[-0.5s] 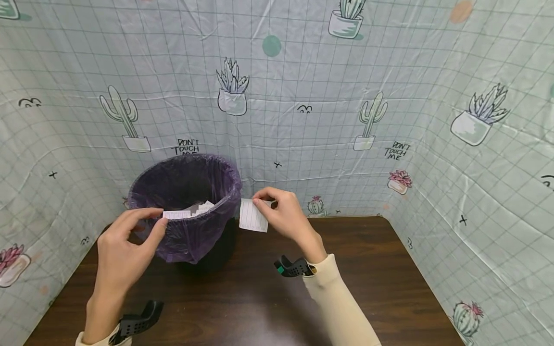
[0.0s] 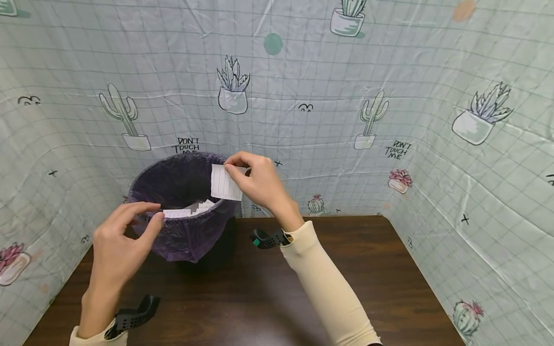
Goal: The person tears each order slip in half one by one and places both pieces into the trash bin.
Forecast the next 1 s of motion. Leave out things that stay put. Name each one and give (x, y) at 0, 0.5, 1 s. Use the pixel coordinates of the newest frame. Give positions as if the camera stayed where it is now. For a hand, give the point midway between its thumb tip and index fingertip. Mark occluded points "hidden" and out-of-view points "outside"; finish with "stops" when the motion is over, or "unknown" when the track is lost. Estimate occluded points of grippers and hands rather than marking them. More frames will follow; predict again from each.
torn white order slip half: (225, 183) (212, 174) hidden
right hand: (229, 168) (216, 159) (217, 168)

